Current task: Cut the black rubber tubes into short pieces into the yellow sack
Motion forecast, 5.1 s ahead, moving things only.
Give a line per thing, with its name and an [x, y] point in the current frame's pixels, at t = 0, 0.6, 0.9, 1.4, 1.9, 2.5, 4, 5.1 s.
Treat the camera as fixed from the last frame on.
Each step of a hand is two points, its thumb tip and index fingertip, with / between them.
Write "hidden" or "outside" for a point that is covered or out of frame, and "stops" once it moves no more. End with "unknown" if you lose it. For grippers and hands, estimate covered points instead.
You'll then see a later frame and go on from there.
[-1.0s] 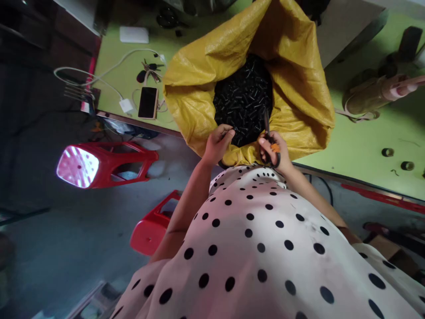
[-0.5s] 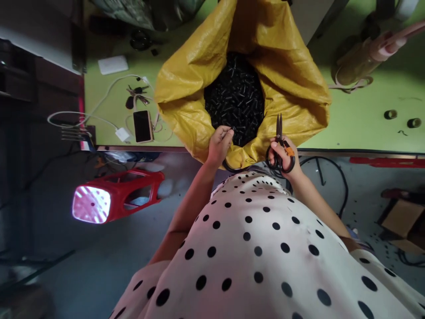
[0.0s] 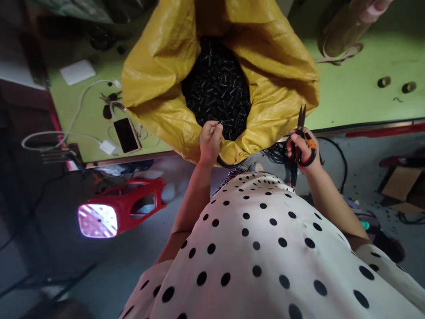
black and orange scissors: [299, 137] [320, 135] [317, 138] [288, 132] [261, 131] [273, 109] [264, 135] [255, 121]
black rubber tube: [221, 161] [218, 158] [219, 158] [231, 154] [243, 148] [250, 130] [232, 128] [235, 132]
left hand: [222, 122]/[219, 126] [222, 120]/[218, 125] [223, 120]/[219, 126] [240, 130]/[232, 124] [255, 148]/[246, 142] [261, 131]/[255, 133] [237, 128]/[239, 122] [241, 132]/[239, 128]
right hand: [291, 133]/[292, 134] [310, 130]/[309, 131] [309, 132]/[307, 134] [278, 126]/[277, 128] [245, 137]/[251, 126] [253, 112]/[261, 104] [253, 149]/[258, 136] [240, 129]/[244, 123]

